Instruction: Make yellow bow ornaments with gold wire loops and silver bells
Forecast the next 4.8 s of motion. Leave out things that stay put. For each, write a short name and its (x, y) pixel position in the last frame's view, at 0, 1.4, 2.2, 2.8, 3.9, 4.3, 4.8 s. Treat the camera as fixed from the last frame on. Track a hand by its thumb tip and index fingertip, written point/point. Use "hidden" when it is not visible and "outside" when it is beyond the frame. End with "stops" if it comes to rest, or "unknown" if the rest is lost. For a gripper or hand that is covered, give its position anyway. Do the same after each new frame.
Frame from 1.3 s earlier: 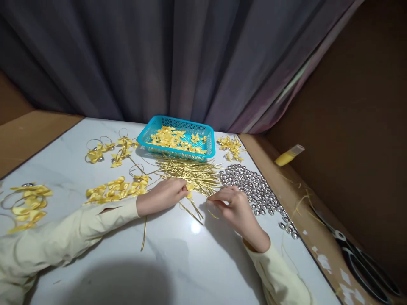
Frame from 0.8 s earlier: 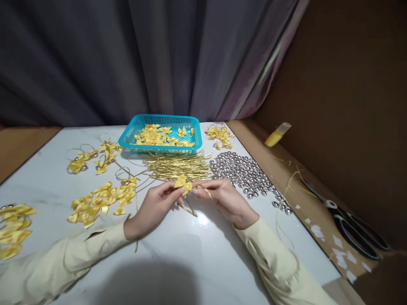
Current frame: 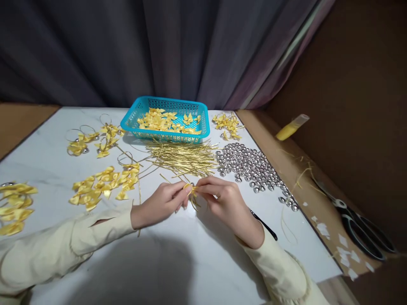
yellow bow with gold wire and silver bell: (191, 190) (194, 190) (192, 198) (194, 192) (193, 195) (192, 192) (186, 200)
left hand: (191, 189)/(186, 205) (186, 194)/(197, 193) (193, 203)/(193, 204) (192, 198)/(192, 204) (191, 198)/(196, 198) (192, 191)/(187, 203) (187, 185)/(185, 182)
right hand: (203, 192)/(191, 199) (205, 193)/(196, 196) (204, 199)/(197, 206) (206, 196)/(196, 201) (197, 192)/(200, 202) (198, 190)/(195, 198) (198, 182)/(195, 192)

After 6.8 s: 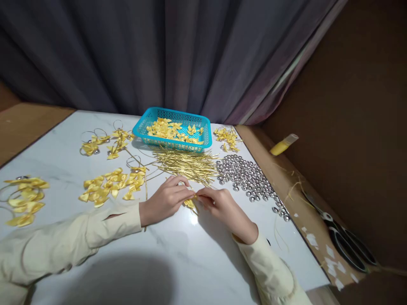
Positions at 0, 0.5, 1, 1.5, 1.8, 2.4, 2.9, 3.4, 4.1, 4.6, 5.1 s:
yellow bow with gold wire and silver bell: (189, 204) (189, 203) (188, 201) (186, 202) (186, 201) (184, 199) (185, 200) (184, 199) (187, 205) (191, 212) (190, 210)
left hand: (189, 194)/(195, 194) (191, 194)/(198, 192) (189, 192)/(194, 193) (186, 193)/(192, 197) (189, 191)/(192, 192) (189, 179)/(188, 179) (189, 179)/(189, 177) (190, 178)/(190, 177) (192, 206)/(193, 201) (191, 212)/(191, 206) (191, 207)/(192, 203)
right hand: (204, 198)/(196, 202) (200, 196)/(193, 198) (198, 196)/(195, 197) (199, 196)/(195, 199) (196, 192)/(199, 200) (211, 174)/(219, 188) (206, 179)/(208, 173) (204, 183)/(204, 182) (200, 205)/(198, 195) (195, 211)/(194, 203) (194, 209)/(193, 210)

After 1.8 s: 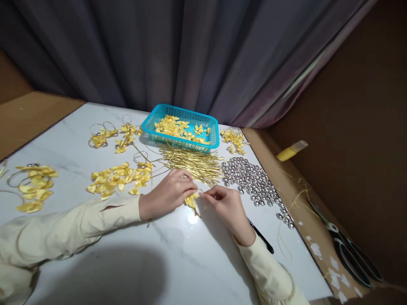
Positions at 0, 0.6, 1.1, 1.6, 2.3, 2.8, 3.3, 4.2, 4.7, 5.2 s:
yellow bow with gold wire and silver bell: (191, 201) (190, 199) (191, 199) (190, 199) (194, 204) (198, 212) (196, 210) (195, 204) (195, 202) (191, 200)
left hand: (195, 190)/(198, 192) (196, 178)/(195, 179) (196, 178)/(195, 177) (197, 178)/(197, 176) (200, 206)/(199, 202) (198, 212)/(197, 206) (198, 207)/(199, 203) (200, 209)/(201, 204) (200, 209)/(202, 204) (200, 191)/(199, 187)
right hand: (201, 192)/(204, 201) (218, 175)/(226, 190) (213, 180)/(215, 174) (212, 184)/(211, 183) (208, 205)/(205, 196) (202, 212)/(200, 203) (201, 209)/(198, 210) (199, 214)/(199, 216) (199, 215)/(198, 216) (203, 196)/(202, 192)

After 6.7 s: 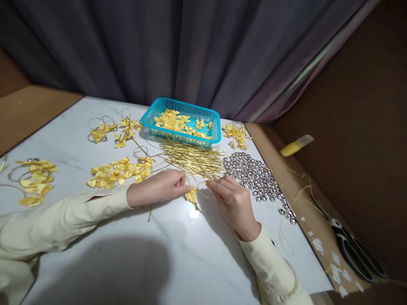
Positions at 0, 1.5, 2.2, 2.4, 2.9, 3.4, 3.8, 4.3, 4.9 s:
yellow bow with gold wire and silver bell: (191, 195) (206, 169) (209, 170) (210, 173) (207, 180) (205, 183) (208, 178) (209, 174) (213, 171)
left hand: (195, 189)/(184, 190) (206, 166)/(194, 177) (211, 174)/(195, 185) (210, 178)/(194, 187) (207, 187)/(191, 191) (200, 191)/(192, 192) (203, 182)/(192, 189) (204, 176)/(196, 186) (201, 175)/(193, 185)
right hand: (211, 186)/(204, 185) (210, 174)/(210, 179) (213, 176)/(208, 181) (215, 179)/(210, 184) (216, 185)/(211, 189) (214, 186)/(209, 189) (215, 186)/(209, 187) (215, 181)/(210, 183) (218, 178)/(221, 174)

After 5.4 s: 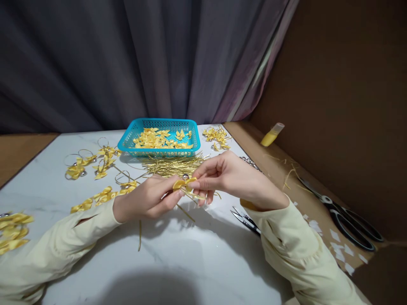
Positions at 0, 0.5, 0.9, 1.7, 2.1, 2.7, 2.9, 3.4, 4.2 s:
left hand: (181, 190)/(178, 199) (180, 192)/(176, 200) (182, 190)/(175, 200) (177, 183)/(174, 197) (177, 185)/(175, 198) (179, 187)/(176, 198) (180, 187)/(175, 198) (178, 187)/(175, 198) (181, 190)/(174, 202)
right hand: (186, 187)/(191, 191) (185, 190)/(190, 191) (187, 188)/(190, 198) (190, 187)/(193, 175) (190, 184)/(186, 190) (188, 185)/(181, 191) (188, 185)/(180, 192) (192, 183)/(186, 187) (193, 186)/(189, 195)

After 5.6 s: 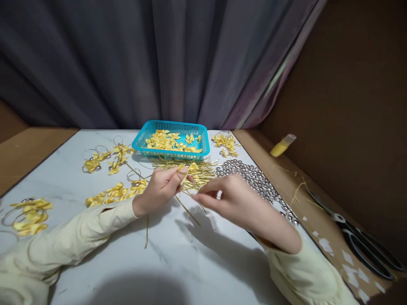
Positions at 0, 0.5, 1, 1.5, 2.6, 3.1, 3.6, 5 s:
yellow bow with gold wire and silver bell: (188, 171) (184, 164) (193, 178) (192, 181) (187, 177) (191, 185) (192, 181) (192, 179)
left hand: (186, 169)/(184, 188) (182, 165)/(172, 183) (189, 182)/(183, 195) (190, 187)/(183, 195) (187, 175)/(178, 193) (189, 176)/(191, 198) (188, 177)/(192, 197) (188, 173)/(192, 196)
right hand: (195, 194)/(202, 207) (201, 185)/(205, 202) (200, 182)/(198, 186) (193, 188)/(193, 199) (227, 160)/(215, 152) (215, 162)/(212, 170) (200, 195)/(208, 198) (208, 201)/(209, 211)

